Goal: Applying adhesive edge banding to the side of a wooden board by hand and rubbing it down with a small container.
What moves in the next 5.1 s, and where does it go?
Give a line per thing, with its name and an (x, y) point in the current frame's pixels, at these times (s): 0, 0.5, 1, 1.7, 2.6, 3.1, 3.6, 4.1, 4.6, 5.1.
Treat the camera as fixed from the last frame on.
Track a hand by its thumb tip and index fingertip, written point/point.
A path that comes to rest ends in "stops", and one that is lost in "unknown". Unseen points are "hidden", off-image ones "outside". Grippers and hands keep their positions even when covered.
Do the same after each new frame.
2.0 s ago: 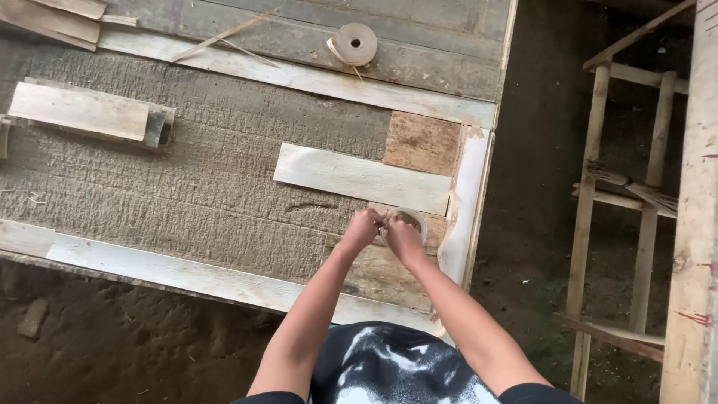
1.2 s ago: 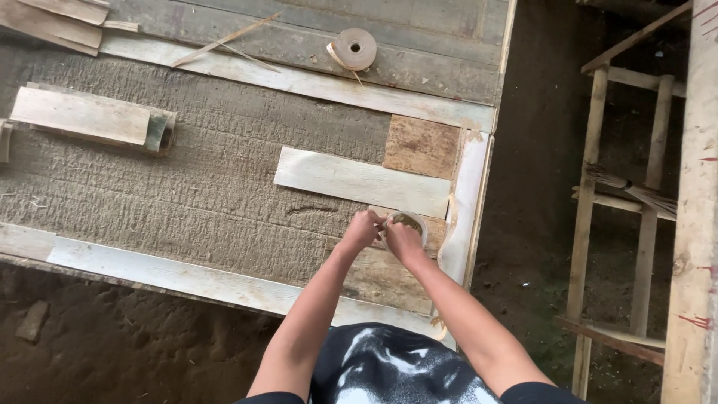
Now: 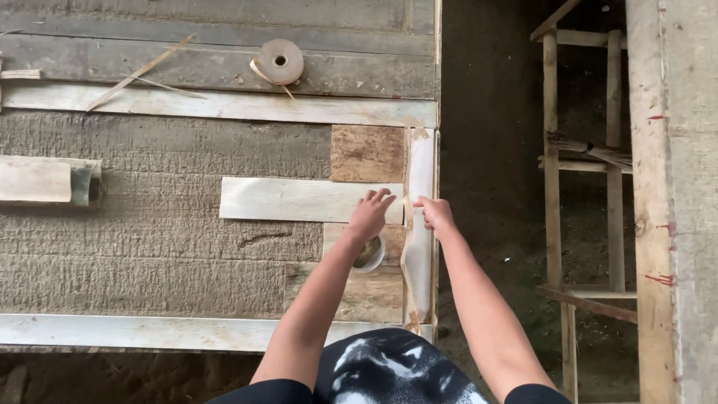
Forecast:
left hand: (378, 213)/(394, 200) (386, 213)/(408, 192) (387, 216)/(409, 199) (390, 219)/(407, 207) (393, 221)/(407, 206) (392, 217)/(405, 207) (354, 224)/(356, 218) (348, 252)/(351, 241) (313, 263)/(320, 255) (322, 258)/(328, 251)
right hand: (418, 198)/(415, 206) (403, 200)/(407, 207) (404, 209)/(405, 213) (402, 216)/(405, 223) (416, 215)/(410, 230) (419, 217)/(413, 225) (385, 234)/(380, 232) (354, 275)/(368, 246) (360, 263)/(365, 259) (352, 269)/(357, 246)

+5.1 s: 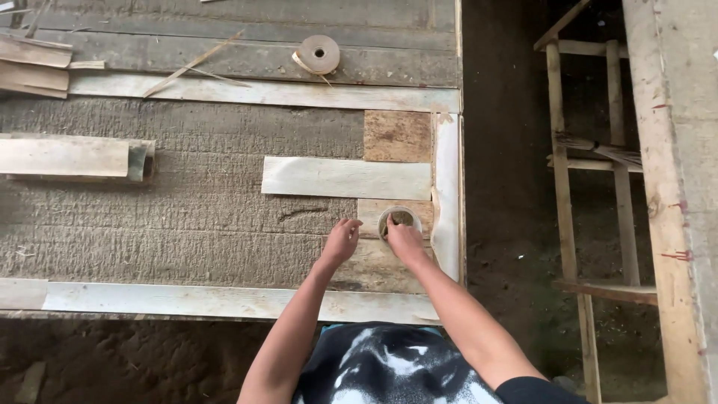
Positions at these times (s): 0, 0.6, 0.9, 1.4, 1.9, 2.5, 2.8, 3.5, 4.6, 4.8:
left hand: (357, 230)/(362, 224) (356, 223)/(361, 217) (350, 227)/(355, 221) (375, 204)/(381, 198) (408, 194)/(419, 183) (385, 189)/(371, 157) (385, 189)/(368, 158) (388, 188)/(369, 160) (415, 199)/(426, 187) (416, 197)/(425, 186)
right hand: (386, 239)/(389, 219) (381, 236)/(388, 218) (386, 232)/(389, 220) (428, 198)/(428, 199) (433, 194)/(435, 199) (433, 194)/(437, 200) (434, 189)/(436, 195) (431, 191)/(432, 196) (430, 203)/(429, 209) (430, 200)/(428, 205)

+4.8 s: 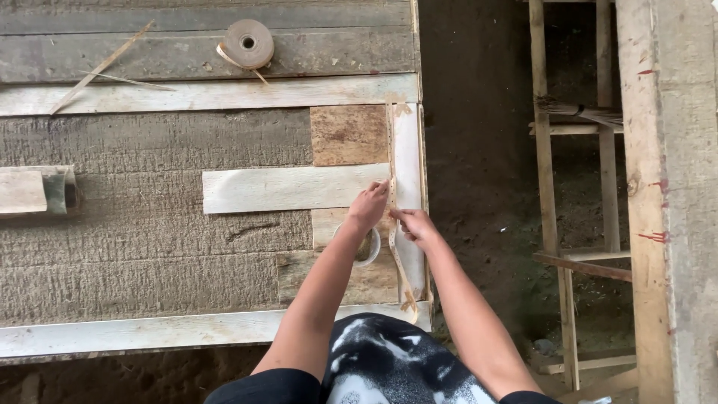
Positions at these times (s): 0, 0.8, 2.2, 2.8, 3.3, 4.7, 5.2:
long tan adhesive banding strip: (393, 210) (393, 211) (393, 212) (393, 213) (395, 217) (399, 236) (400, 247)
left hand: (379, 201)/(388, 188) (378, 207)/(394, 187) (382, 211)/(393, 198) (381, 211)/(393, 200) (369, 214)/(390, 193) (417, 331)/(423, 327) (415, 374)/(413, 363)
right hand: (390, 211)/(389, 216) (391, 216)/(391, 220) (395, 220)/(393, 224) (399, 216)/(397, 225) (409, 231)/(407, 234) (421, 279)/(419, 279) (413, 281)/(412, 284)

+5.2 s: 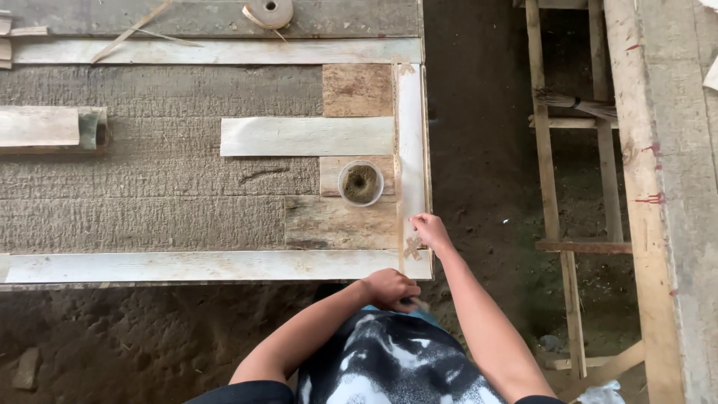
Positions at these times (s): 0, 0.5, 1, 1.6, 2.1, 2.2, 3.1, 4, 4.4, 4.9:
small round clear plastic container: (360, 183) (360, 183) (360, 183) (360, 183) (354, 181) (359, 184) (358, 181) (360, 181) (364, 185) (334, 173)
left hand: (412, 307)/(410, 296) (384, 245)/(382, 243) (392, 298)/(388, 303) (341, 194)/(325, 190) (343, 191)/(344, 182) (344, 194)/(345, 184) (345, 195)/(343, 184) (345, 192)/(346, 188) (345, 186)/(347, 190) (318, 173)/(309, 162)
right hand: (412, 223)/(411, 228) (415, 216)/(413, 221) (418, 219)/(416, 223) (393, 190)/(392, 191) (352, 199)/(360, 168) (353, 201)/(364, 171) (348, 195)/(356, 169) (346, 195)/(348, 177) (350, 191)/(351, 186) (396, 157)/(400, 160)

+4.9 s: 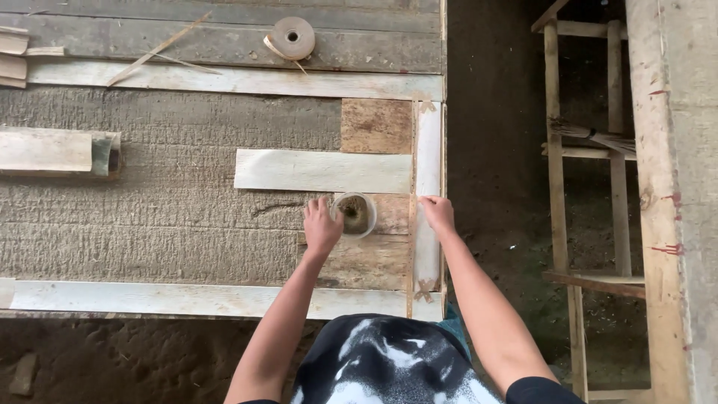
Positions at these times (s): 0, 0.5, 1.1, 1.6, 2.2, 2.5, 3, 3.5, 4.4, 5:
left hand: (337, 213)/(328, 201) (397, 207)/(404, 202) (399, 209)/(408, 203) (398, 211)/(407, 202) (404, 222)/(406, 203) (404, 225)/(408, 201) (404, 226)/(410, 198) (408, 230)/(411, 198) (414, 235)/(410, 205) (406, 228)/(411, 207)
right hand: (416, 199)/(419, 200) (411, 200)/(414, 202) (407, 202)/(413, 205) (406, 210)/(410, 215) (406, 219)/(410, 224) (406, 222)/(409, 227) (407, 225)/(409, 229) (406, 225)/(409, 230) stops

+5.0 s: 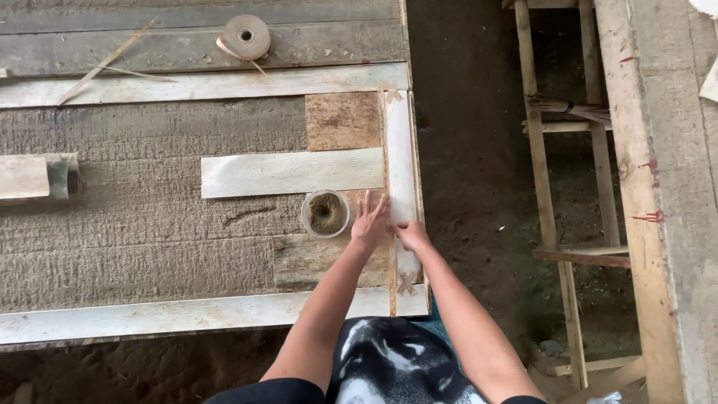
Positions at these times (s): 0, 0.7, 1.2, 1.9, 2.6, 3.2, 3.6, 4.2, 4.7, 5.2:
left hand: (385, 224)/(389, 201) (376, 230)/(389, 204) (374, 229)/(389, 210) (386, 233)/(390, 214) (370, 234)/(381, 208) (320, 256)/(310, 241) (318, 254)/(300, 221) (320, 256)/(302, 213) (318, 255)/(302, 214) (310, 247)/(302, 214)
right hand: (388, 225)/(391, 230) (390, 228)/(392, 232) (388, 231)/(392, 235) (391, 232)/(392, 238) (399, 233)/(401, 234) (335, 229)/(333, 216) (323, 233)/(321, 197) (329, 215)/(330, 206) (312, 229)/(311, 203) (315, 227)/(314, 205)

